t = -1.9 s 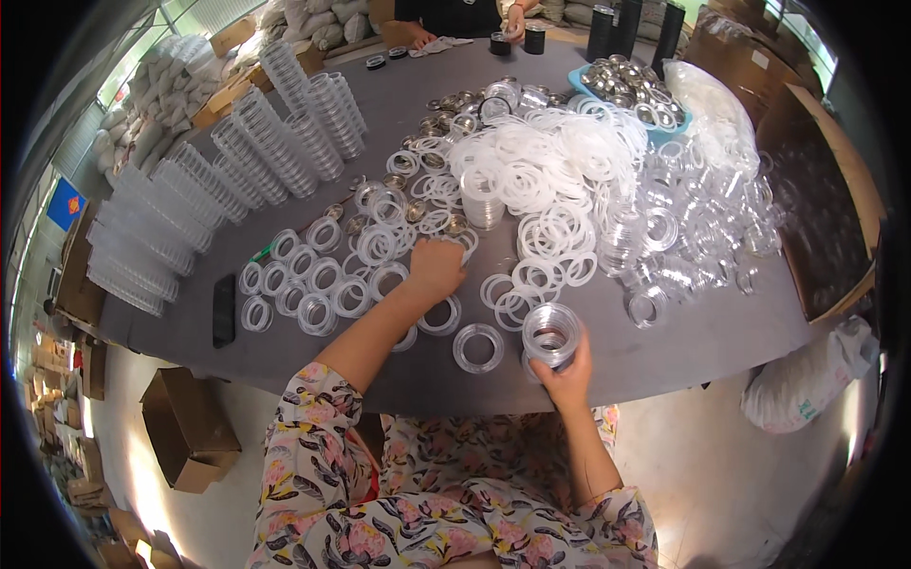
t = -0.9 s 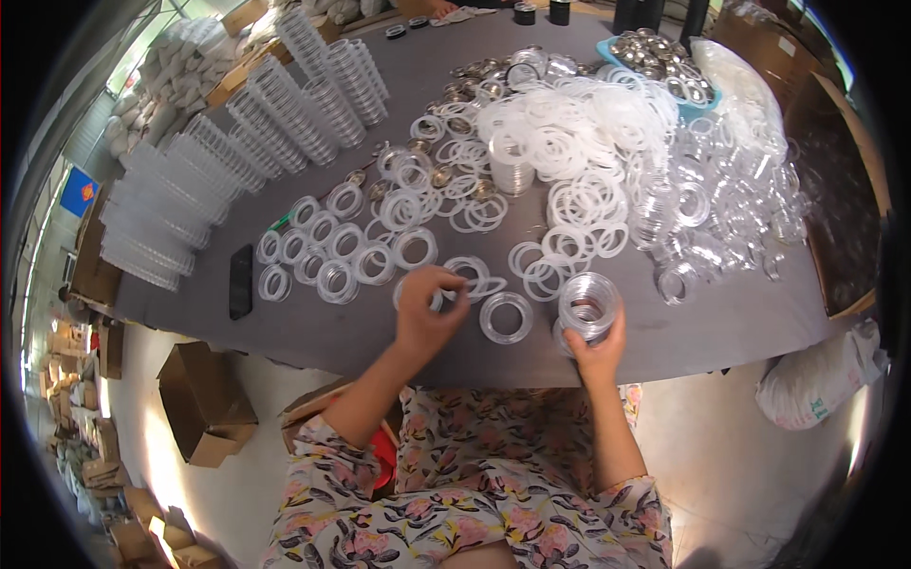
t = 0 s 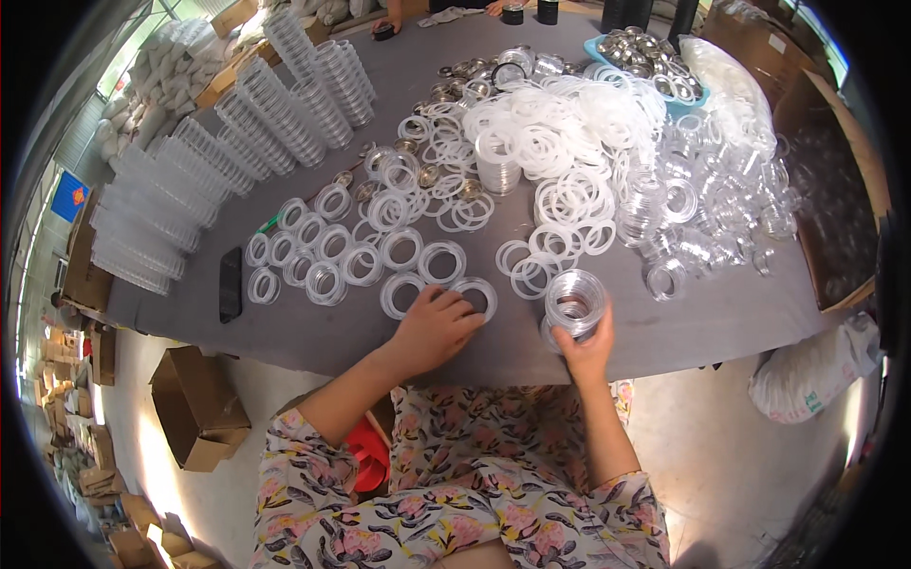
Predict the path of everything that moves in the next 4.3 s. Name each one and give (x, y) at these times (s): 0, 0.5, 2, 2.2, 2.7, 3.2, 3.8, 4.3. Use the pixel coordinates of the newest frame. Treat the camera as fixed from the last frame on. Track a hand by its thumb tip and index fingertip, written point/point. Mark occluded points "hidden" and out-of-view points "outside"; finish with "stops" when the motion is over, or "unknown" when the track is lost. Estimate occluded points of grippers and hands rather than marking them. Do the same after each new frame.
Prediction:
stack of clear plastic rings: (575, 302) (561, 300) (592, 302) (592, 301) (591, 300) (590, 299) (623, 314) (613, 314)
clear plastic ring: hidden hidden hidden hidden hidden hidden (595, 319) (570, 334)
thin white gasket ring: hidden hidden hidden (517, 257) (523, 253) (540, 313) (535, 314) (530, 315)
left hand: (472, 336)/(482, 318) (537, 317)/(553, 299) (508, 283)/(519, 278) (509, 286)/(514, 282) (517, 262)/(516, 254) (530, 335)/(540, 323) (575, 346)/(588, 333) (524, 292)/(536, 279)
right hand: (546, 327)/(591, 284) (537, 335)/(582, 281) (564, 321)/(613, 278) (564, 320)/(613, 278) unknown

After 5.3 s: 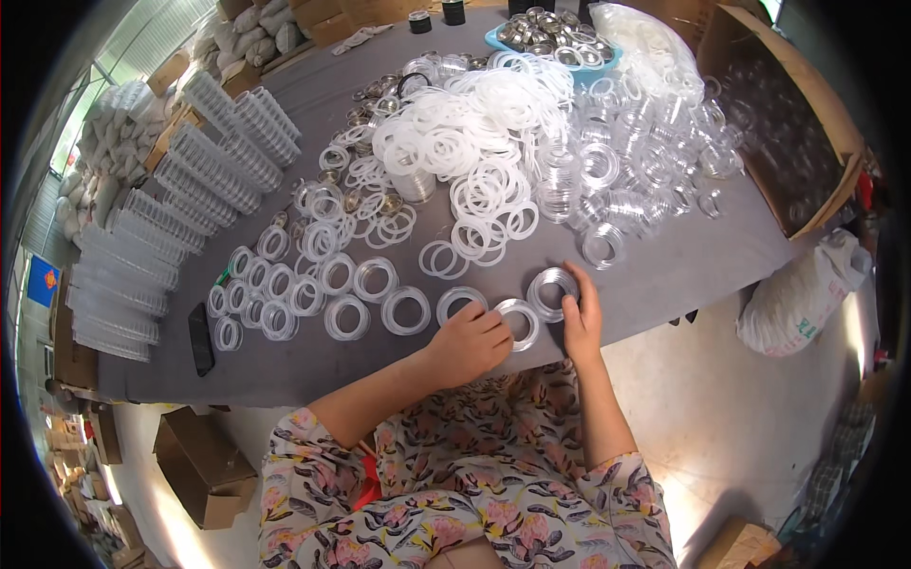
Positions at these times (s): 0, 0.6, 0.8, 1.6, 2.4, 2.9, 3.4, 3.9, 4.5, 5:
stack of clear plastic rings: (552, 293) (555, 293) (552, 286) (571, 289) (567, 295) (568, 272) (566, 270) stops
clear plastic ring: (602, 246) (602, 246) (602, 246) (602, 246) (602, 246) (611, 247) (612, 268) stops
thin white gasket ring: hidden hidden hidden hidden hidden (447, 260) (481, 235) (524, 238) (523, 232) (521, 252)
left hand: (491, 354)/(506, 339) (542, 315)/(550, 307) (548, 298)/(548, 289) (517, 245)/(519, 241) (491, 255)/(495, 239) (446, 274)/(440, 264) (468, 238)/(466, 225) (513, 249)/(517, 239) (510, 230)/(510, 221) (517, 273)/(522, 266)
right hand: (563, 294)/(569, 265) (541, 321)/(584, 255) (537, 319)/(577, 257) (553, 306)/(591, 268) (578, 256)/(573, 285) (593, 254)/(594, 269) (552, 303)/(564, 274) (553, 303)/(562, 284) stops

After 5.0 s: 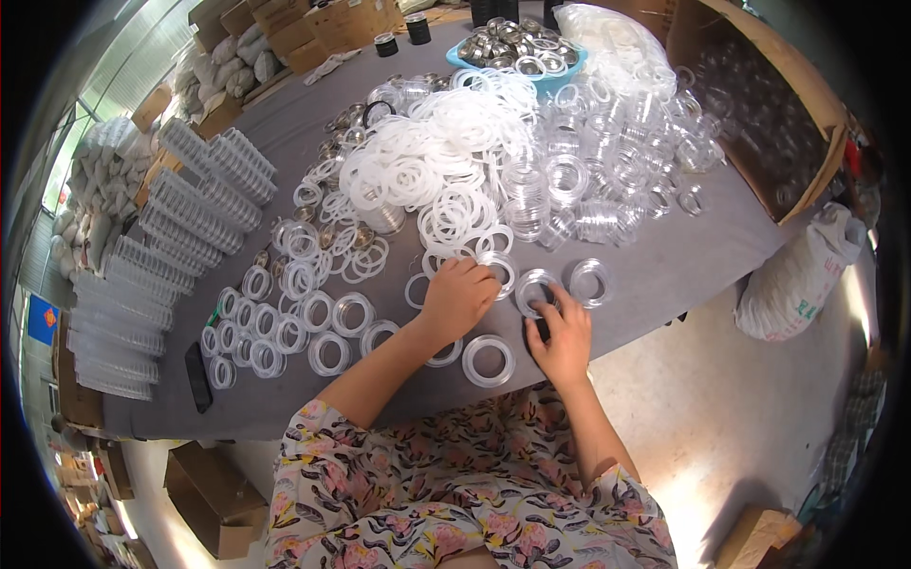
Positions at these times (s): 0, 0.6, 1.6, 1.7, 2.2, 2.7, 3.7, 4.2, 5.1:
stack of clear plastic rings: (537, 293) (532, 305) (521, 311) stops
clear plastic ring: (494, 277) (486, 297) (466, 298) stops
clear plastic ring: (588, 283) (588, 283) (588, 283) (588, 283) (588, 283) (589, 281) (560, 286) stops
thin white gasket ring: (494, 275) (486, 298) (472, 303) (472, 303) (472, 303) (472, 303) (472, 303) (472, 303) hidden
thin white gasket ring: hidden hidden (452, 268) (493, 290) (525, 306) (521, 314) (521, 314) (521, 314) hidden
thin white gasket ring: hidden hidden hidden hidden hidden hidden (438, 285) (440, 284) (555, 272)
left hand: (492, 296)/(496, 289) (488, 326)/(496, 310) (436, 269)/(435, 260) (475, 282)/(474, 274) (511, 300)/(506, 291) (497, 314)/(494, 302) (425, 268)/(419, 259) (439, 301)/(430, 291) (532, 286)/(537, 280)
right hand: (531, 322)/(538, 305) (527, 332)/(538, 299) (537, 327)/(553, 289) (544, 323)/(558, 289) (560, 320)/(570, 292) (580, 309)/(590, 288) (559, 314)/(565, 294) (559, 315)/(563, 297) (548, 313)/(585, 277)

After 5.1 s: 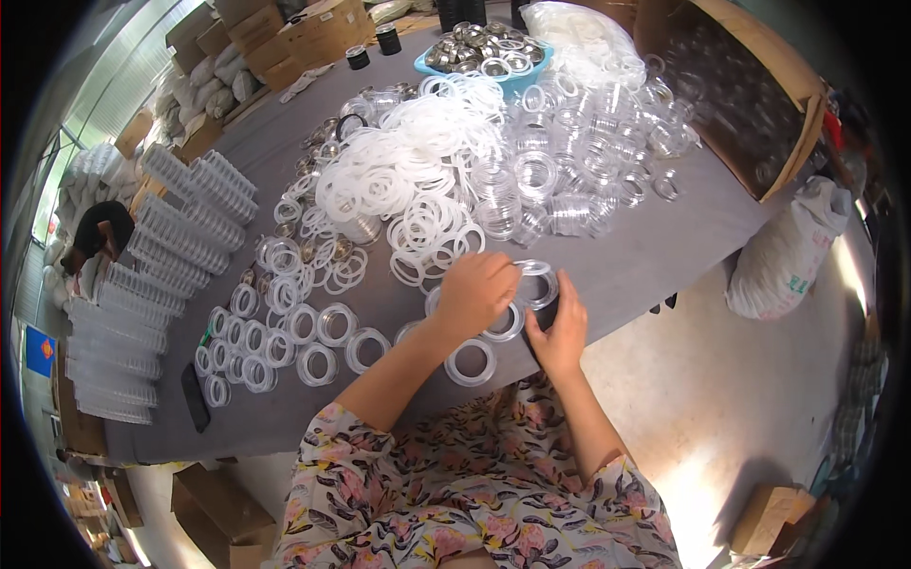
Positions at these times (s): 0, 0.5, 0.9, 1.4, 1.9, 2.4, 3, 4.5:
stack of clear plastic rings: (501, 319) (501, 319) (501, 319) (447, 340) (379, 362) (332, 359) (312, 353) (312, 353)
clear plastic ring: (367, 351) (367, 351) (367, 351) (367, 351) (339, 369) (305, 390) (265, 390) (265, 390)
clear plastic ring: (416, 340) (416, 340) (416, 340) (370, 341) (312, 348) (260, 357) stops
clear plastic ring: (470, 361) (470, 361) (470, 361) (431, 360) (361, 374) (315, 379) (290, 381) (290, 381)
clear plastic ring: (534, 284) (536, 284) (532, 284) (491, 286) (422, 303) (362, 304) (327, 300) hidden
thin white gasket ring: (530, 269) (536, 283) (532, 284) (491, 286) (423, 303) (362, 303) (327, 300) hidden
left hand: (509, 285)/(512, 278) (516, 302)/(525, 296) (508, 340)/(512, 294) (463, 370)/(447, 331) (390, 392)/(343, 352) (333, 396)/(276, 369) (278, 329)/(256, 309) (411, 367)/(414, 349)
right hand: (529, 311)/(562, 272) (528, 312)/(563, 274) (527, 311)/(546, 273) (474, 334)/(484, 287) (415, 361)/(413, 306) (365, 361)/(353, 310) (350, 343)/(340, 295) (434, 368)/(435, 317)

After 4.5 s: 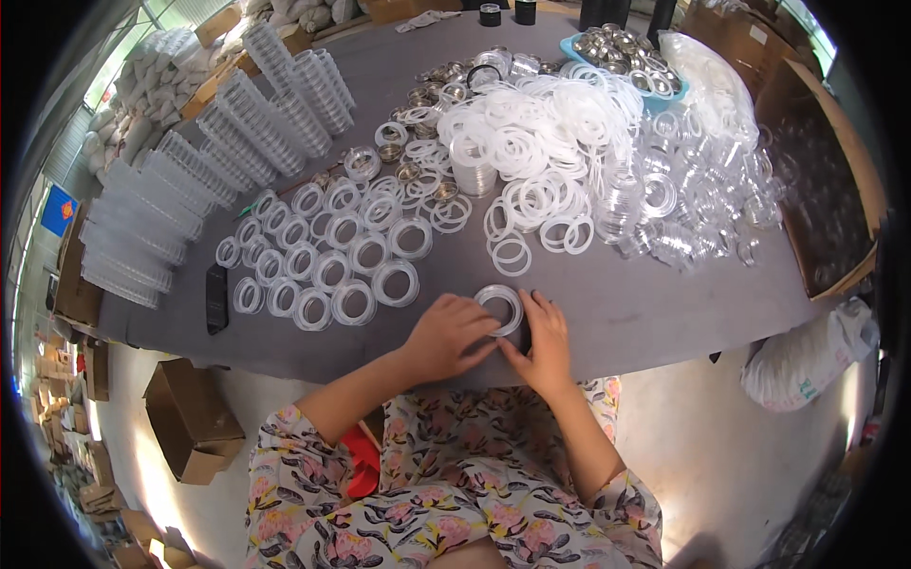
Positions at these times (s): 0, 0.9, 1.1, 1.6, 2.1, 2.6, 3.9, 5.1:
clear plastic ring: (497, 309) (422, 270) stops
tall stack of clear plastic rings: (474, 166) (474, 166) (470, 158) (462, 161) (477, 190) (533, 312) (537, 304) (596, 286)
left hand: (484, 334)/(496, 317) (464, 238)/(461, 196) (488, 182)/(450, 133) (486, 177)/(430, 145) (470, 182)/(456, 179) (531, 347)/(531, 321) (526, 328)/(529, 320) (495, 278)/(498, 269)
right hand: (501, 342)/(523, 292) (515, 341)/(529, 295) (514, 341)/(528, 294) (506, 317)/(528, 268) (483, 206)/(526, 182) (516, 343)/(550, 286) (524, 330)/(569, 287) (576, 305)/(592, 302)

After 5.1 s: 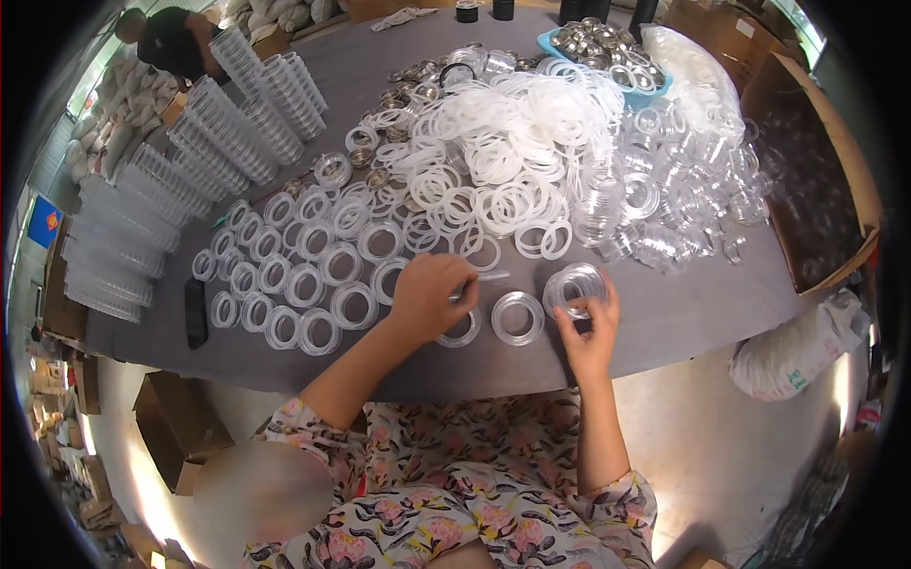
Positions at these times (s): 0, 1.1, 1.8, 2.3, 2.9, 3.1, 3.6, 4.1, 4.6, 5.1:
tall stack of clear plastic rings: (575, 292) (554, 335) (548, 362) (521, 333) stops
clear plastic ring: (457, 323) (460, 305) stops
clear plastic ring: (517, 317) (517, 317) (517, 317) (485, 260) (517, 280) (518, 279) (508, 279) (508, 279) hidden hidden
thin white gasket ring: (487, 276) (461, 303) (454, 306) (454, 306) (454, 306) (454, 306) (454, 306) (454, 306) hidden hidden
thin white gasket ring: hidden hidden hidden hidden (485, 248) (516, 272) (508, 279) (508, 279) hidden hidden
thin white gasket ring: hidden hidden hidden hidden hidden hidden hidden (512, 226) (557, 280) (553, 286)
left hand: (470, 288)/(472, 279) (446, 331)/(460, 317) (479, 377)/(479, 323) (476, 257)/(464, 249) (475, 250)/(476, 240) (500, 298)/(512, 290) (478, 240)/(474, 228) (498, 229)/(498, 218) (539, 301)/(545, 293) (531, 334)/(548, 286)
right hand: (554, 312)/(571, 308) (529, 360)/(550, 345) (527, 384)/(565, 343) (510, 352)/(539, 315) (545, 315)/(564, 285) (546, 315)/(562, 288) (550, 317)/(580, 283) (546, 317)/(578, 283) (542, 315)/(584, 280) (539, 317)/(577, 278)

